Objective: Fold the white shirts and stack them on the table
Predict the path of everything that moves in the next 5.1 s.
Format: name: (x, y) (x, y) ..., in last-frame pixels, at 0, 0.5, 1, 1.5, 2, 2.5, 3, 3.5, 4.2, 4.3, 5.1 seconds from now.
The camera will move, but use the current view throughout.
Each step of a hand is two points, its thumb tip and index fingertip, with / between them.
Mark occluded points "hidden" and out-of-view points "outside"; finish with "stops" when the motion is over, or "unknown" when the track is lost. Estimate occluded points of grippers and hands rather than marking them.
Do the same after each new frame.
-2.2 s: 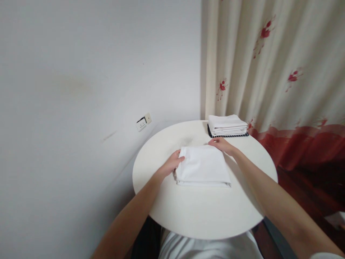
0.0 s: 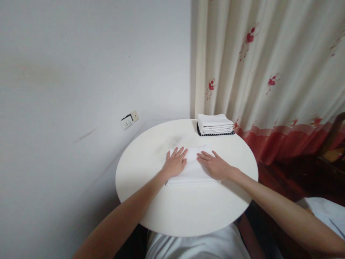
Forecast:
right hand: (208, 167)/(196, 160) (214, 183)/(201, 166) (217, 181)/(203, 168) (206, 144)/(204, 142) (205, 144)/(206, 145) (201, 150)/(205, 148) (200, 179)/(196, 168) (218, 181)/(204, 171) (197, 160)/(193, 151) (196, 158)/(194, 149) (200, 151)/(200, 145)

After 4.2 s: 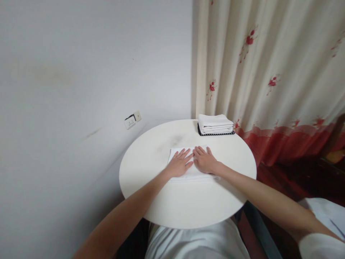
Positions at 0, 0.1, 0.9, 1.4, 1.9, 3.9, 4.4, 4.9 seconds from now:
white shirt: (193, 164) (193, 164) (193, 164) (192, 164) (194, 162) (215, 114) stops
left hand: (192, 163)/(194, 154) (187, 159)/(187, 150) (185, 160)/(182, 151) (174, 163)/(172, 162) (182, 160)/(179, 145) (205, 117)/(203, 114) (213, 115)/(212, 113) (187, 117)/(186, 118)
right hand: (196, 158)/(193, 150) (196, 157)/(194, 148) (200, 151)/(200, 145) (212, 154)/(213, 150) (208, 158)/(211, 158) (223, 115)/(223, 118) (216, 112)/(216, 111) unknown

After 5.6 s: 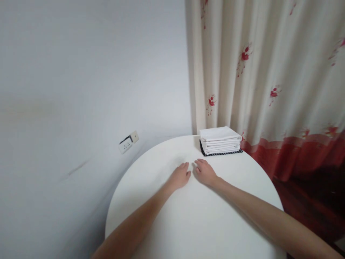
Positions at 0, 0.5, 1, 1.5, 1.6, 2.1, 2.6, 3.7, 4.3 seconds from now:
white shirt: (219, 134) (219, 134) (219, 134) (219, 134) (219, 134) (219, 134) (219, 134) (223, 134) (190, 165)
left hand: (190, 171)/(189, 164) (190, 176)/(191, 168) (188, 175)/(192, 171) (189, 173)/(188, 180) (190, 174)/(187, 182) (190, 176)/(186, 184) (189, 175)/(188, 179) (188, 173)/(190, 174) (183, 169)/(188, 165)
right hand: (198, 168)/(194, 164) (193, 177)/(191, 168) (193, 177)/(191, 169) (198, 169)/(196, 169) (202, 165)/(199, 165) (233, 139)/(237, 132) (237, 141)/(242, 134) (239, 133)/(238, 126) (193, 163)/(190, 154)

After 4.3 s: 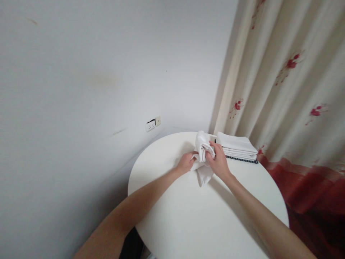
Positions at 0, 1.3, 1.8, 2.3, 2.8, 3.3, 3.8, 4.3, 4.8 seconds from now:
white shirt: (203, 155) (197, 150) (178, 104) (181, 100) (178, 152) (171, 140) (161, 130) (161, 130) hidden
white shirt: (236, 144) (236, 144) (236, 144) (236, 144) (236, 144) (231, 142) (200, 133) (186, 159) (189, 150)
left hand: (196, 158)/(201, 155) (174, 126)/(175, 128) (177, 74)/(181, 77) (174, 70)/(176, 69) (182, 156)/(176, 150) (166, 148)/(174, 148) (184, 134)/(186, 119) (179, 161)/(189, 148) (176, 124)/(178, 127)
right hand: (208, 153)/(207, 145) (212, 148)/(213, 151) (208, 149)/(207, 151) (207, 150)/(206, 152) (220, 144)/(218, 142) (232, 136)/(232, 139) (204, 113)/(206, 119) (201, 136)/(202, 137) (213, 132)/(212, 134)

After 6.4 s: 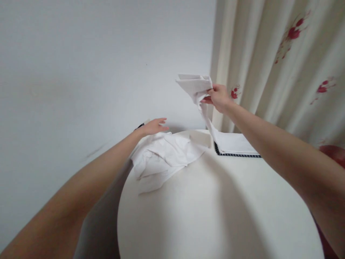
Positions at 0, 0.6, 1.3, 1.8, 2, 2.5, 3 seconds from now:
white shirt: (199, 97) (185, 145) (183, 137) (159, 131) (152, 134) (154, 152) (153, 143)
white shirt: (237, 145) (237, 145) (237, 145) (237, 145) (237, 145) (237, 143) (242, 134)
left hand: (170, 128)/(168, 121) (177, 135)/(176, 133) (168, 113)/(172, 116) (167, 94)/(164, 97) (153, 91)/(152, 93) (167, 136)/(168, 137) (199, 138)/(198, 131)
right hand: (205, 90)/(203, 89) (193, 112)/(194, 111) (203, 119)/(203, 118) (218, 129)/(216, 129) (229, 142)/(226, 139) (237, 149)/(237, 149) (226, 110)/(226, 111)

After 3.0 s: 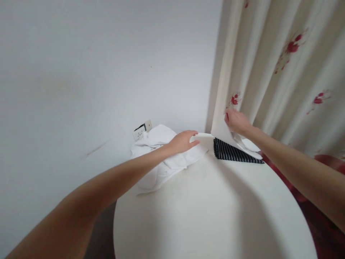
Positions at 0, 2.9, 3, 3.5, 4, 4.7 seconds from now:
white shirt: (242, 140) (161, 159) (154, 153) stops
black striped cloth: (233, 153) (233, 153) (239, 150) (232, 147) (215, 149) (162, 122)
left hand: (199, 141)/(199, 135) (166, 165)/(168, 150) (169, 169)/(170, 156) (169, 158)/(169, 148) (209, 143)/(211, 131) (152, 100)/(151, 101)
right hand: (226, 116)/(226, 117) (232, 143)/(230, 143) (230, 160)/(226, 151) (241, 130)/(236, 132) (225, 105)/(227, 109) (216, 130)/(214, 132)

